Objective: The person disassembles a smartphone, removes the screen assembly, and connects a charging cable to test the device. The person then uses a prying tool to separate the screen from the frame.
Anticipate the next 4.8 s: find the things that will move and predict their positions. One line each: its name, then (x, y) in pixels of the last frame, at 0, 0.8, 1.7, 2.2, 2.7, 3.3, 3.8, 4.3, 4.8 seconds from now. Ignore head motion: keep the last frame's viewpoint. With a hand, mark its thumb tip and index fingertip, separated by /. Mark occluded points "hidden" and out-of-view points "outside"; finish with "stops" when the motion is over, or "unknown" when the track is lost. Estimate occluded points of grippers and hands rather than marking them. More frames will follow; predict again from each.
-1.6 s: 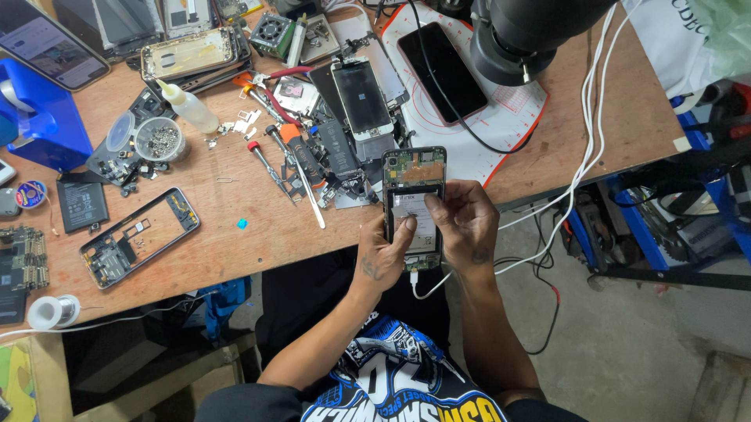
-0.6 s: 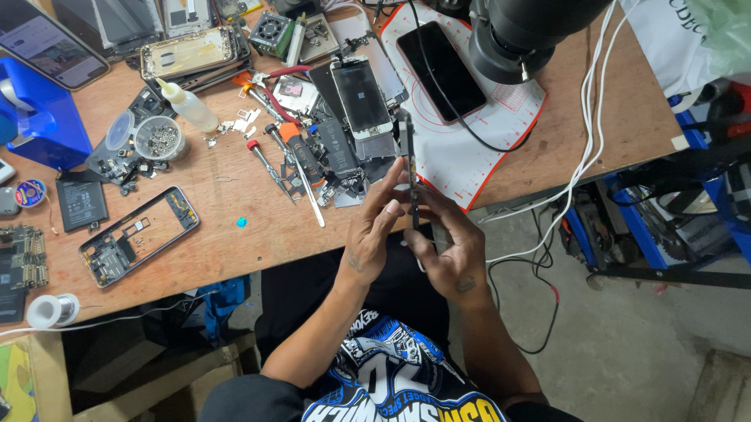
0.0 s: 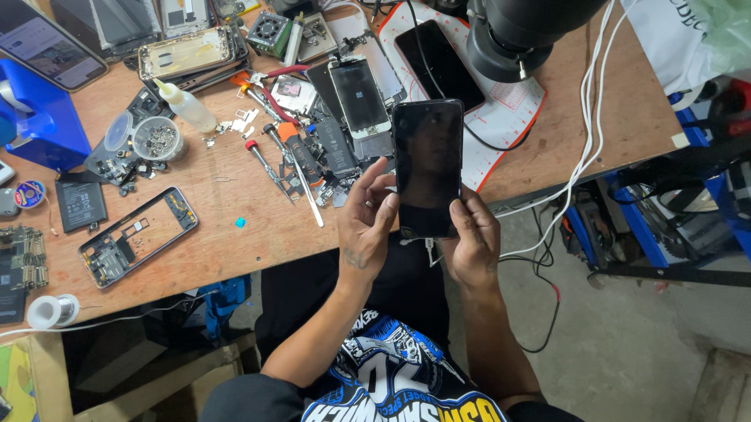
black smartphone with exposed back: (428, 169) (420, 170) (418, 173) (417, 173) (415, 174) (405, 172) (367, 161) (364, 161) (355, 162)
white charging cable: (560, 218) (560, 218) (560, 218) (560, 218) (560, 218) (560, 218) (556, 217) (554, 218) (543, 219)
left hand: (397, 198)/(385, 162) (405, 199)/(404, 185) (406, 202)/(405, 187) (405, 202)/(404, 189) (407, 203)/(403, 196) (403, 201)/(398, 198) (374, 187)/(370, 188) (373, 186)/(363, 199) (363, 186)/(355, 194)
right hand: (456, 204)/(445, 178) (450, 204)/(438, 181) (448, 206)/(436, 185) (448, 206)/(435, 184) (447, 208)/(437, 186) (436, 209)/(432, 183) (406, 225)/(424, 216) (398, 222)/(413, 213) (394, 221)/(404, 219)

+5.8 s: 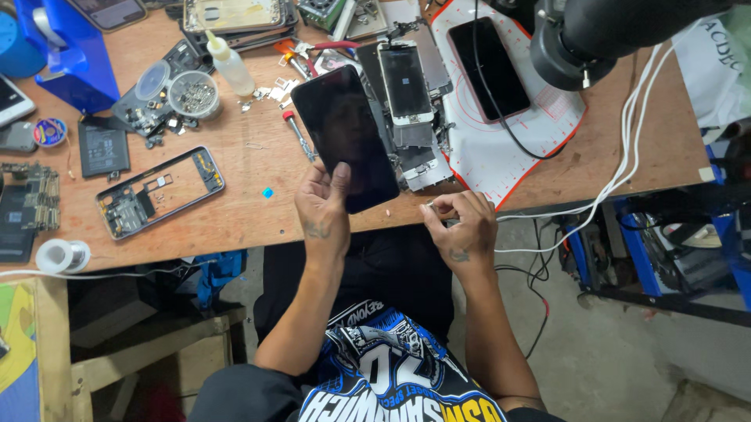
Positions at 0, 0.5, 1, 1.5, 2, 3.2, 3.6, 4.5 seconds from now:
black smartphone with exposed back: (346, 138) (277, 168) (265, 178) (277, 169) (281, 169) (285, 172) stops
white charging cable: (582, 225) (526, 211) (450, 185) stops
slim metal prying tool (tweezers): (338, 163) (338, 163) (338, 163) (363, 163) (369, 162) (330, 140) stops
left hand: (346, 166)/(348, 163) (281, 178)/(278, 165) (310, 197)/(267, 180) (303, 190)/(292, 171) (289, 191)/(290, 162) (293, 188)/(295, 160) (298, 191)/(291, 162) (304, 189)/(286, 160)
right hand: (425, 206)/(438, 207) (410, 208)/(424, 203) (381, 189)/(397, 173) (357, 167)/(374, 161) (368, 157)/(368, 135) (307, 152)/(316, 134) stops

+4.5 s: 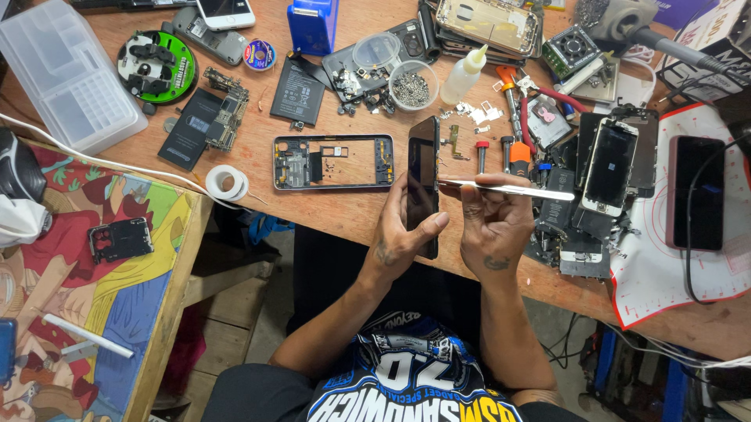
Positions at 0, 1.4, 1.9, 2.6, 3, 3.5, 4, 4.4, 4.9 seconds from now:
slim metal prying tool (tweezers): (506, 189) (501, 190) (510, 187) (505, 172) (505, 182) (505, 184) (501, 186) (497, 189) (505, 197)
left hand: (443, 218)/(420, 168) (441, 218)/(433, 179) (446, 220)/(428, 169) (445, 222)/(435, 176) (436, 216)/(437, 190) (435, 219)/(439, 185) (431, 218)/(439, 185) (430, 216)/(440, 190) (435, 222)/(434, 198)

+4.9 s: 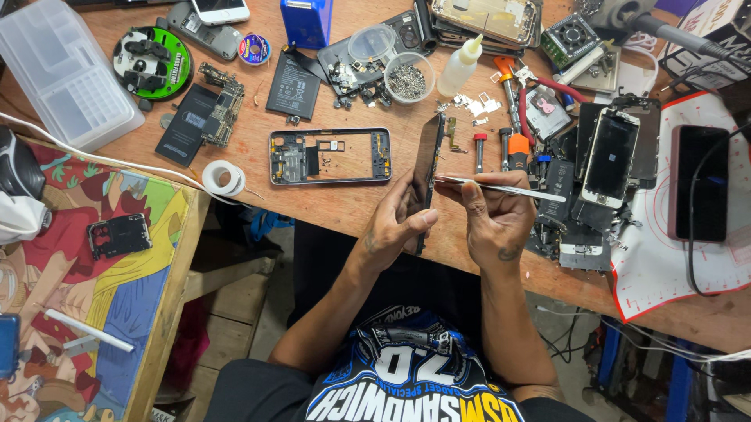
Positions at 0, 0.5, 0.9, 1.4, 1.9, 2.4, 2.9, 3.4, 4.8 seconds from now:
slim metal prying tool (tweezers): (500, 189) (505, 194) (509, 183) (502, 190) (501, 201) (493, 201) (505, 196) (496, 210) (505, 192)
left hand: (431, 215)/(430, 192) (440, 219)/(422, 160) (443, 221)/(418, 157) (439, 217)/(419, 160) (439, 216)/(421, 159) (433, 213)/(426, 165) (441, 218)/(419, 156) (442, 216)/(408, 156) (419, 208)/(431, 168)
right hand: (468, 185)/(478, 178) (467, 186)/(481, 181) (468, 183)/(484, 178) (465, 186)/(478, 180) (463, 193)/(482, 188) (461, 192)/(478, 191) (469, 188)/(484, 188) (461, 199)/(480, 196) (478, 189)/(487, 181)

